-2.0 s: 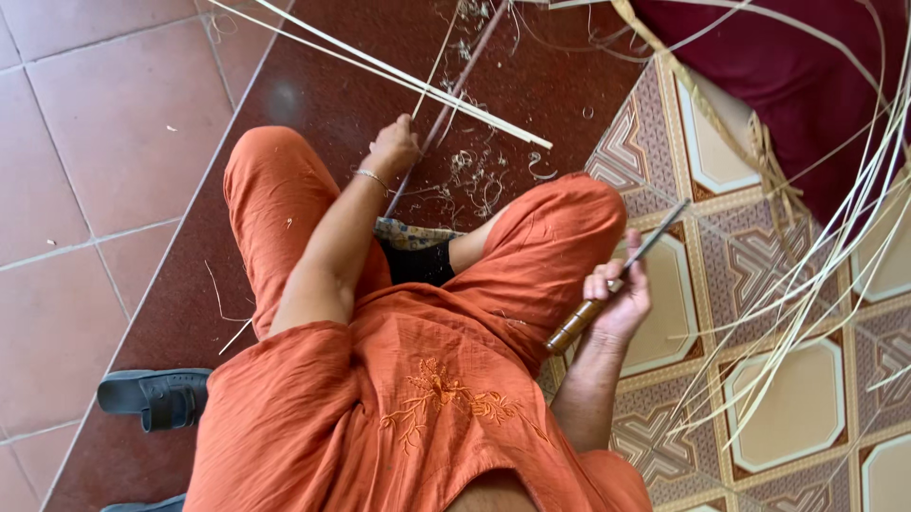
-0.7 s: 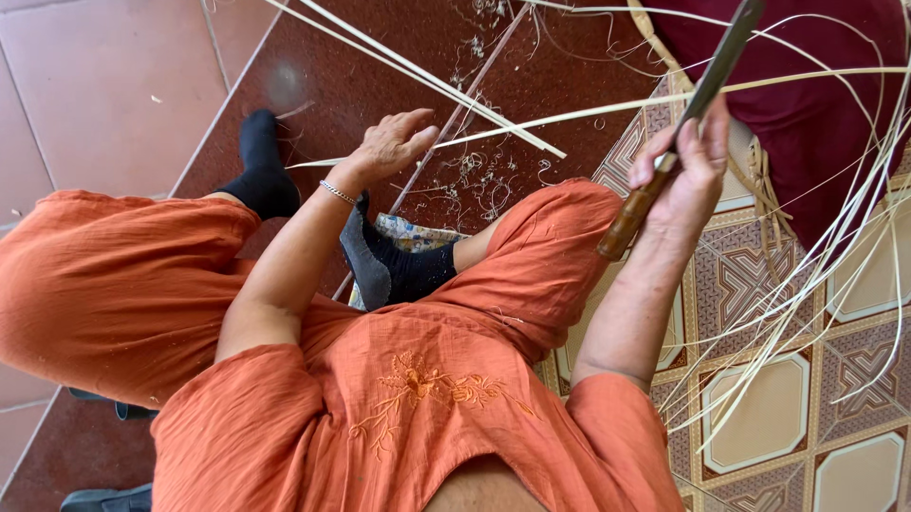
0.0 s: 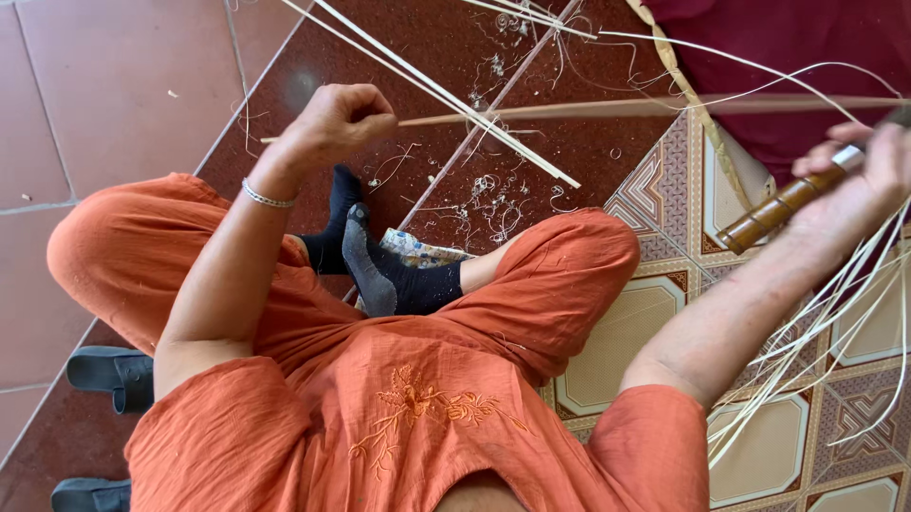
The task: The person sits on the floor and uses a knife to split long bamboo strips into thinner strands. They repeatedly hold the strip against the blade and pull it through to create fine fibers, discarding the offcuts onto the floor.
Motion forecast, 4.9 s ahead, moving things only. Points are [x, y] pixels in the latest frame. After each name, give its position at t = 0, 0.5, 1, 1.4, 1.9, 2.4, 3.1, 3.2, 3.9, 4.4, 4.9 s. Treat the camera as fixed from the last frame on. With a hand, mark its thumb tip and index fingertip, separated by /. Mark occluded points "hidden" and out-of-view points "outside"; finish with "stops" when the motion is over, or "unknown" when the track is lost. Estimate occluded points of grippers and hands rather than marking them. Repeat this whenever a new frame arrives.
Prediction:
knife with wooden handle: [843, 162] [483, 206] [486, 204] [486, 197] [541, 192] [489, 211] [646, 238] [705, 245] [494, 178] [495, 181] [540, 168]
long flat bamboo strip: [584, 110] [597, 72] [595, 86] [610, 92] [616, 104] [610, 100] [602, 82] [517, 76] [592, 128] [551, 150] [517, 155]
left hand: [391, 127]/[388, 130] [409, 183]/[419, 183] [398, 185]/[409, 185] [401, 192]/[411, 191] [399, 186]/[409, 189] [402, 185]/[410, 190] [380, 175]/[386, 175] [371, 171]/[375, 170] [337, 202]/[345, 207] [425, 181]/[421, 179] [366, 164]/[366, 162]
right hand: [896, 136]/[869, 138] [485, 189]/[471, 150] [486, 193]/[478, 166] [494, 183]/[494, 134] [551, 176]/[544, 138] [497, 203]/[491, 161] [673, 232]/[705, 188] [723, 248]/[761, 207] [494, 168]/[489, 143] [495, 170]/[488, 167] [546, 156]/[534, 153]

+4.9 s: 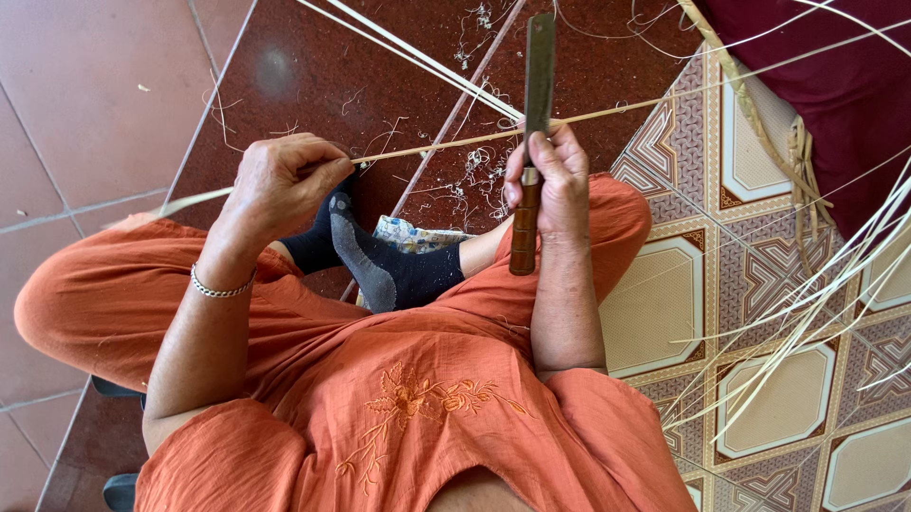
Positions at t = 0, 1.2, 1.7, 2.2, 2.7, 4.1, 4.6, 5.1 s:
knife with wooden handle: [532, 146] [494, 145] [464, 157] [478, 154] [453, 163] [463, 161] [535, 135] [471, 160]
long flat bamboo strip: [505, 135] [525, 122] [474, 133] [486, 135] [472, 129] [517, 118] [447, 134] [401, 163]
left hand: [346, 163]/[347, 160] [387, 168]/[388, 169] [406, 160]/[403, 158] [398, 169]/[395, 171] [408, 161]/[406, 156] [406, 160]/[404, 158] [307, 170]/[310, 170] [433, 161]/[427, 151]
right hand: [537, 133]/[525, 131] [497, 134]/[493, 139] [465, 150]/[463, 144] [479, 145]/[478, 142] [452, 153]/[454, 148] [464, 150]/[463, 146] [541, 122]/[537, 119] [471, 148]/[471, 143]

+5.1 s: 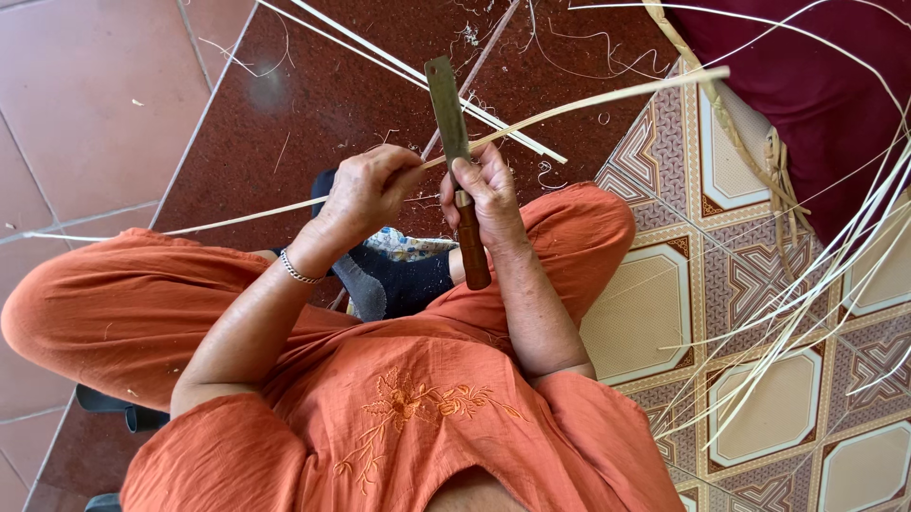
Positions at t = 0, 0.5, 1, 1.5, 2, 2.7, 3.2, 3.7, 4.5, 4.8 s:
knife with wooden handle: [460, 172] [502, 154] [562, 143] [451, 180] [468, 165] [547, 138] [534, 154] [521, 178] [642, 235] [769, 371]
long flat bamboo strip: [391, 175] [373, 173] [288, 174] [317, 198] [308, 204] [298, 179] [272, 151] [258, 139] [564, 30] hidden
left hand: [422, 173]/[417, 164] [360, 181]/[361, 179] [290, 175]/[294, 170] [398, 171]/[399, 164] [380, 186]/[383, 182] [307, 179]/[311, 176] [296, 147]/[296, 143] [311, 142]/[313, 135] [455, 24]/[477, 21] outside
right hand: [459, 160]/[459, 156] [506, 141]/[502, 139] [572, 126]/[559, 121] [454, 176]/[442, 140] [471, 164]/[465, 155] [554, 128]/[545, 119] [544, 145]/[532, 104] [538, 166]/[497, 141] [660, 236]/[647, 202] [812, 379]/[850, 361]

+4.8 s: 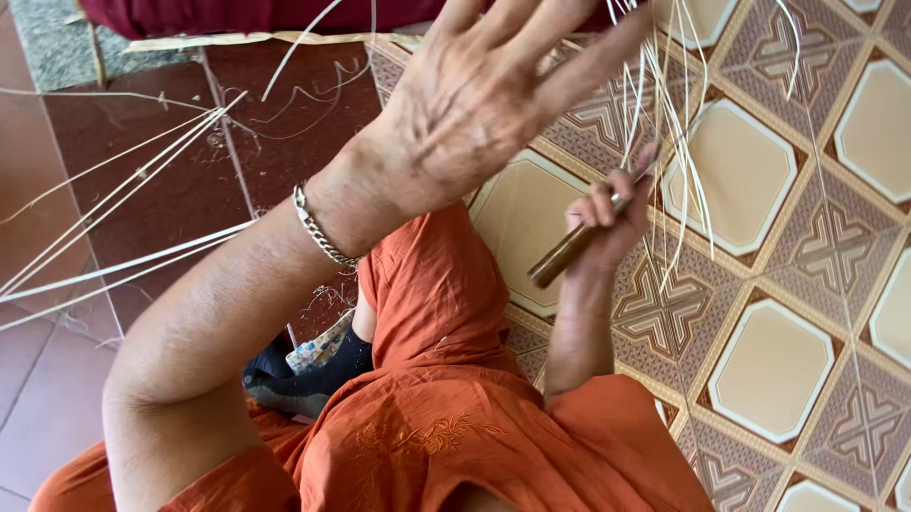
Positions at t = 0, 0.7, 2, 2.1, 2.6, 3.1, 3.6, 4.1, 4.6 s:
knife with wooden handle: [621, 199] [514, 197] [337, 118] [325, 120] [333, 125] [319, 122] [309, 157] [319, 204] [297, 258]
long narrow bamboo strip: hidden hidden hidden hidden hidden [130, 193] [123, 194] [23, 200] outside
left hand: [529, 49]/[619, 16] [345, 224]/[349, 205] [223, 179]/[227, 174] [223, 166]/[222, 155] [217, 113]/[219, 118] [231, 128]/[240, 133] [198, 149]/[199, 152] [170, 144]/[167, 148] [168, 254]/[157, 258]
right hand: [652, 177]/[656, 143] [512, 173]/[493, 171] [333, 83]/[305, 78] [322, 87]/[294, 83] [324, 96]/[306, 93] [304, 105]/[289, 85] [289, 140]/[273, 120] [285, 186]/[273, 151] [301, 248]/[234, 203]

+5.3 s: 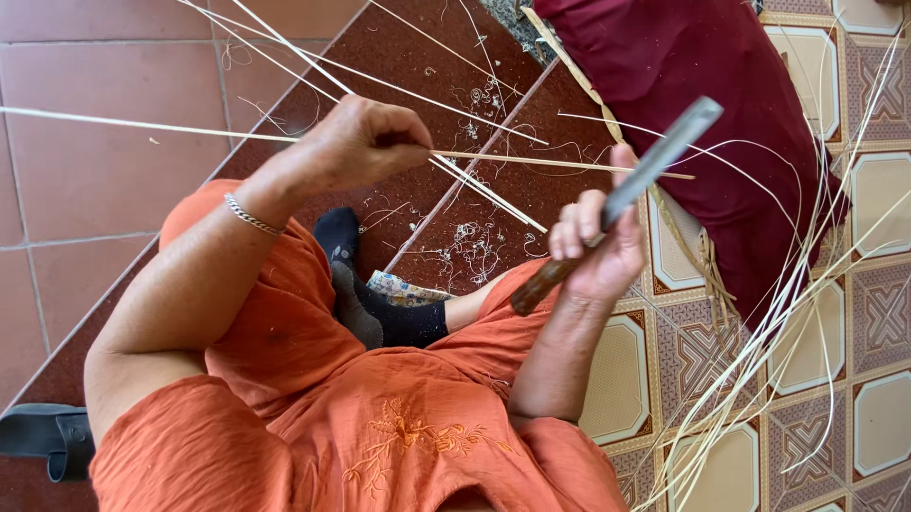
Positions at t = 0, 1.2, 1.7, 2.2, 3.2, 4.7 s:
knife with wooden handle: [613, 210] [615, 215] [483, 214] [544, 238] [499, 237] [505, 242]
long narrow bamboo strip: [320, 142] [364, 142] [277, 178] [261, 179] [228, 154] [288, 148]
left hand: [423, 157]/[427, 151] [376, 150]/[388, 142] [471, 185]/[470, 176] [463, 175]/[462, 174] [464, 194]/[465, 190] [463, 215]/[464, 210]
right hand: [631, 206]/[618, 148] [622, 214]/[630, 175] [487, 218]/[487, 182] [559, 237]/[549, 171] [517, 241]/[499, 179] [529, 255]/[483, 207]

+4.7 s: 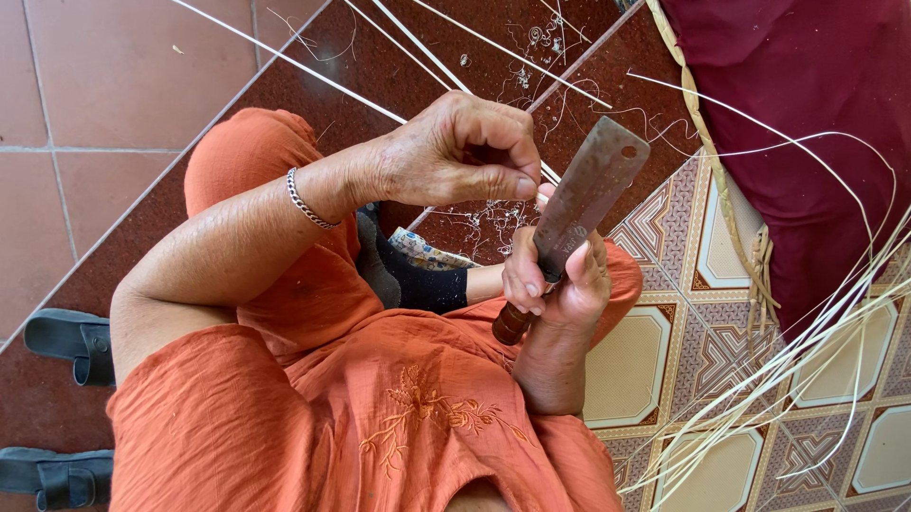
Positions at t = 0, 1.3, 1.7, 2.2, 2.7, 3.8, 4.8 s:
knife with wooden handle: [567, 232] [556, 231] [561, 230] [563, 230] [566, 234] [561, 232] [557, 212]
long narrow bamboo strip: [335, 85] [351, 90] [342, 88] [351, 87] [350, 87] [354, 87] [339, 95]
right hand: [591, 251]/[548, 188] [574, 255]/[545, 195] [594, 239]/[536, 178] [592, 242]/[544, 180] [598, 242]/[539, 186] [596, 238]/[536, 182] [584, 228]/[535, 193]

